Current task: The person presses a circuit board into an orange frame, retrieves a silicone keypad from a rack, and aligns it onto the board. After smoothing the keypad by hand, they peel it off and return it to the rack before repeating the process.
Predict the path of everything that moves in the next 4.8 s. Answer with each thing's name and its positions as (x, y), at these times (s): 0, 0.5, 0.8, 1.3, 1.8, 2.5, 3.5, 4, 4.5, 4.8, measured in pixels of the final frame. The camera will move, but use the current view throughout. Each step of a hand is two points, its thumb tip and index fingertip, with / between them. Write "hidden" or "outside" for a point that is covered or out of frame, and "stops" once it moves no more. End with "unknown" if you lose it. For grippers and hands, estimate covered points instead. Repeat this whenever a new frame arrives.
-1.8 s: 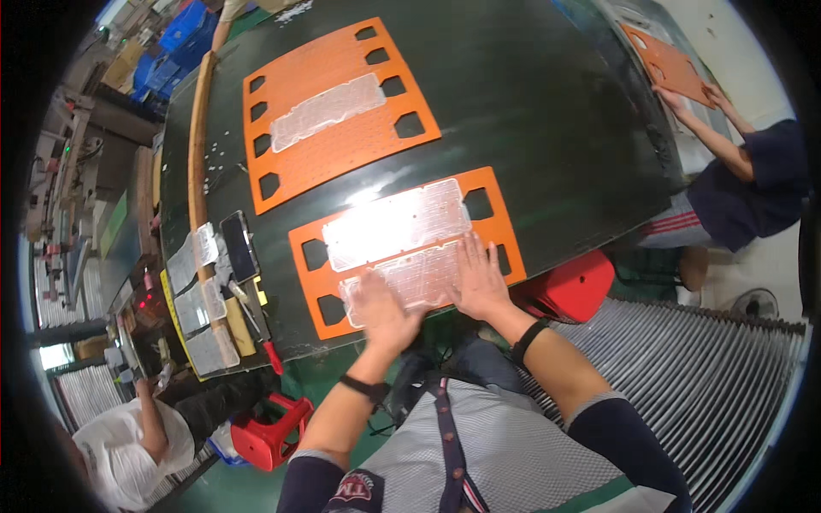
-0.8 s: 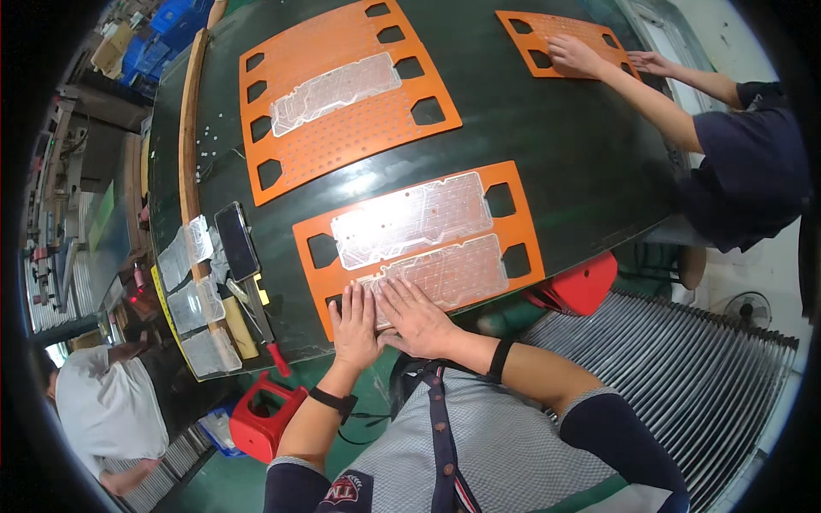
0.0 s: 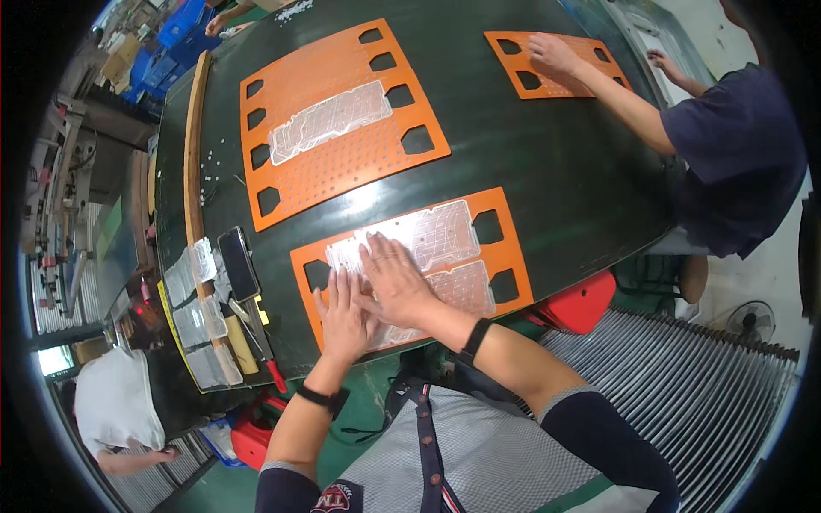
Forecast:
clear plastic keypad sheet: (408, 240) (408, 240) (408, 240) (408, 240) (391, 243) (377, 243) (278, 322) hidden hidden hidden
left hand: (376, 315)/(353, 277) (420, 275)/(374, 242) (414, 266)/(373, 230) (387, 262)/(358, 236) (468, 237)/(455, 240) (352, 238)/(344, 251) (225, 261)/(251, 287) unknown
right hand: (363, 295)/(372, 245) (439, 243)/(463, 200) (445, 243)/(469, 199) (506, 232)/(528, 207) (517, 244)/(538, 225) (514, 242)/(535, 221) (323, 430)/(298, 370) (730, 351)/(772, 328) unknown

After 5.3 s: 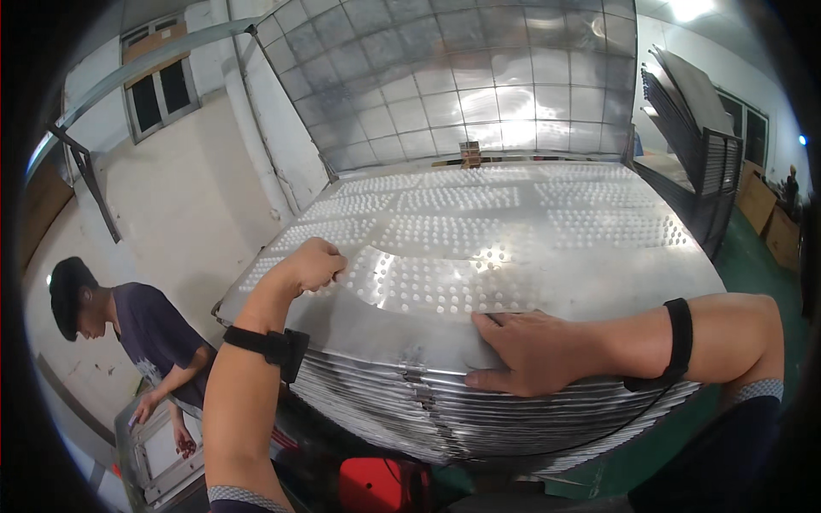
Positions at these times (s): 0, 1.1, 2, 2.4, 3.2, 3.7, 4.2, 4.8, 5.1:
clear plastic keypad sheet: outside outside outside outside hidden hidden outside (621, 283) (594, 270)
left hand: (344, 262)/(335, 277) outside outside unknown
right hand: (472, 380)/(489, 321) outside outside outside outside outside outside (674, 354)/(662, 306) (704, 380)/(688, 315)

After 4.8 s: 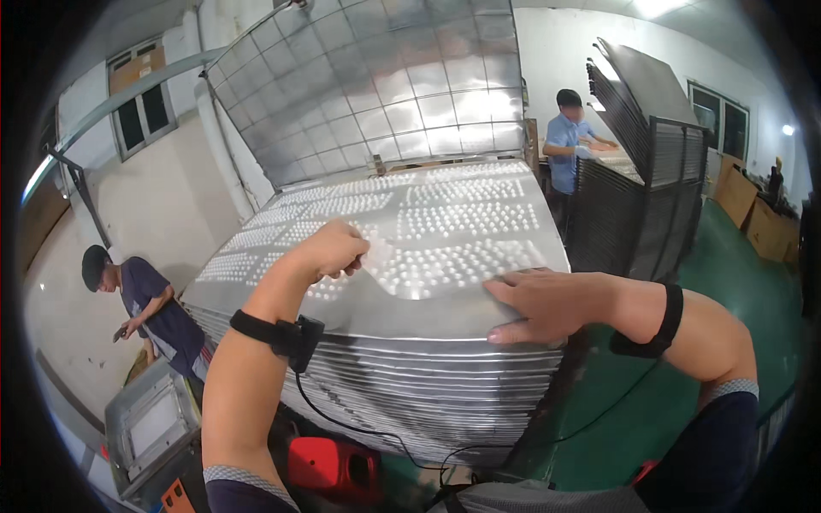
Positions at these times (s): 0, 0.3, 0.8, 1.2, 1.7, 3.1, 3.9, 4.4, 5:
orange perforated tray: outside outside outside outside outside outside outside (240, 502) (240, 501)
hinged metal rack shelf: (378, 90) (378, 90) (378, 90) (378, 90) (378, 88) (373, 261) hidden hidden hidden
left hand: (374, 244)/(364, 259) (363, 244)/(351, 255) (343, 365)/(321, 382) (348, 490)/(360, 509) outside outside outside unknown
right hand: (501, 335)/(509, 290) (528, 367)/(522, 298) (631, 159)/(621, 141) (524, 87)/(520, 71) (505, 59)/(507, 64) (536, 332)/(531, 310) outside outside outside

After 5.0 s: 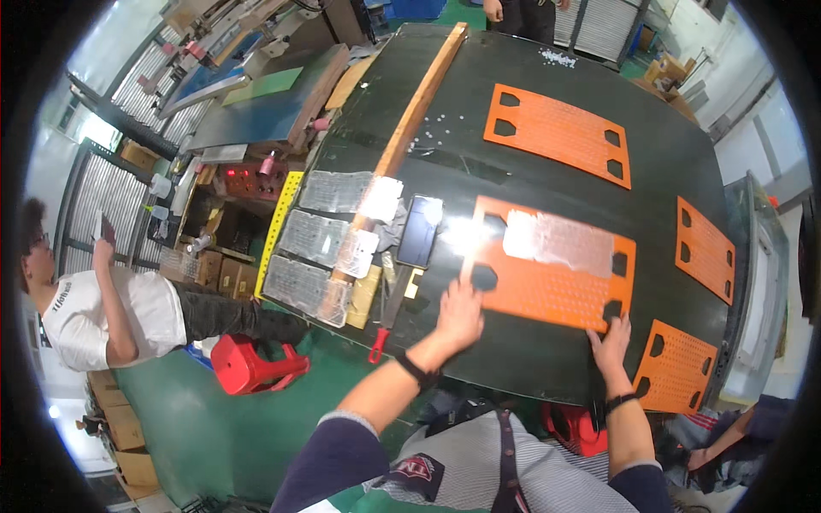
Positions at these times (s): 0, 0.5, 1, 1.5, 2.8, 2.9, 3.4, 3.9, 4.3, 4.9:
orange perforated tray: (546, 265) (540, 312) (542, 313) (543, 328) stops
clear plastic keypad sheet: (559, 242) (556, 291) (550, 286) (553, 303) stops
clear plastic keypad sheet: (307, 289) (299, 293) (301, 287) (410, 379) (538, 356) stops
left hand: (473, 311)/(471, 296) (349, 312)/(339, 307) (326, 299)/(320, 296) (385, 392)/(382, 396) (469, 336)/(465, 337) (469, 336)/(465, 336) (490, 358)/(478, 329) (490, 365)/(477, 331) (490, 365)/(478, 330) (489, 373)/(477, 333)
right hand: (588, 331)/(610, 318) (580, 377)/(606, 362) (604, 347)/(616, 335) (592, 356)/(611, 344) (584, 357)/(583, 357) (584, 357)/(584, 357) (582, 357)/(583, 357) (575, 353)/(579, 355) (578, 358)/(588, 353) (537, 367)/(561, 339)

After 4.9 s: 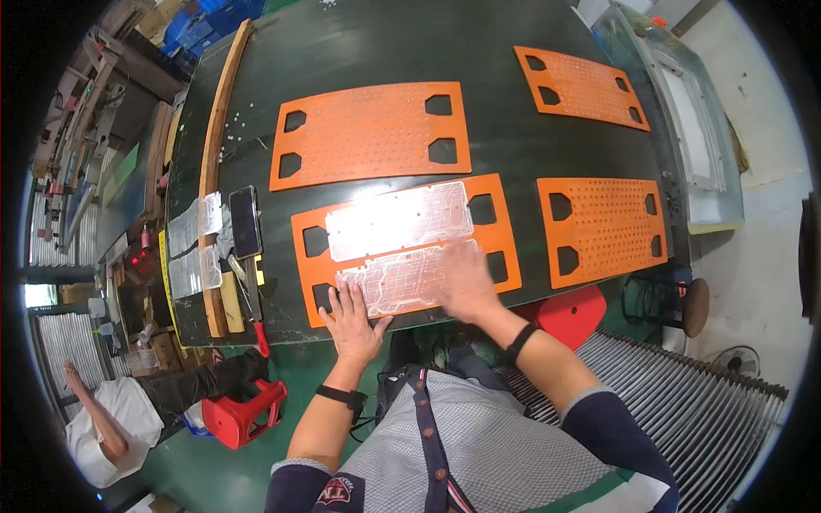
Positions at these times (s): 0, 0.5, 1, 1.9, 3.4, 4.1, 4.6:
clear plastic keypad sheet: (399, 219) (399, 219) (399, 219) (399, 219) (399, 219) (395, 217) (381, 215)
left hand: (388, 317)/(351, 284) (461, 307)/(439, 257) (368, 290)/(333, 259) (409, 240)/(373, 203) (370, 237)/(340, 204) (465, 222)/(450, 224) (434, 212)/(420, 220)
right hand: (432, 291)/(444, 250) (453, 284)/(471, 242) (446, 258)/(458, 227) (440, 226)/(465, 185) (479, 214)/(513, 188) (497, 259)/(513, 239) (495, 260)/(511, 239)

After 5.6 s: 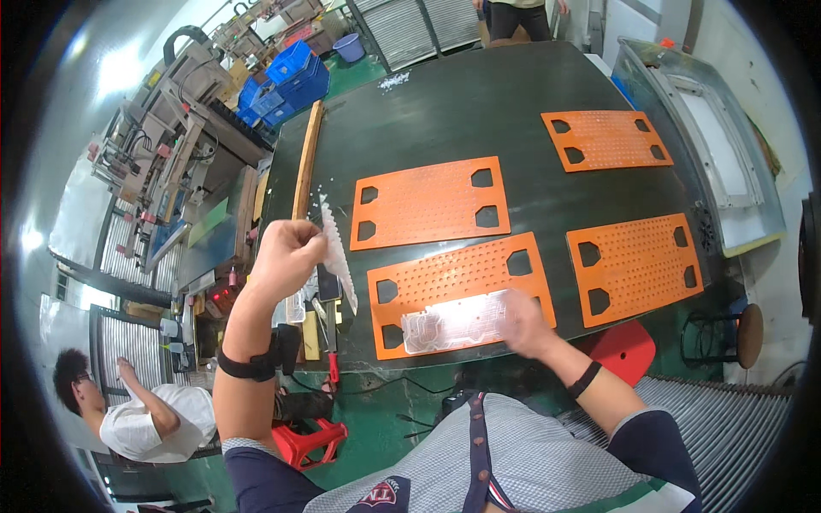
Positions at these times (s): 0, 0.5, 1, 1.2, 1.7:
clear plastic keypad sheet: (336, 254) (617, 128) hidden hidden hidden
left hand: (316, 240)/(316, 255) outside/(634, 36) unknown
right hand: (496, 328)/(498, 299) (509, 255)/(569, 184) unknown

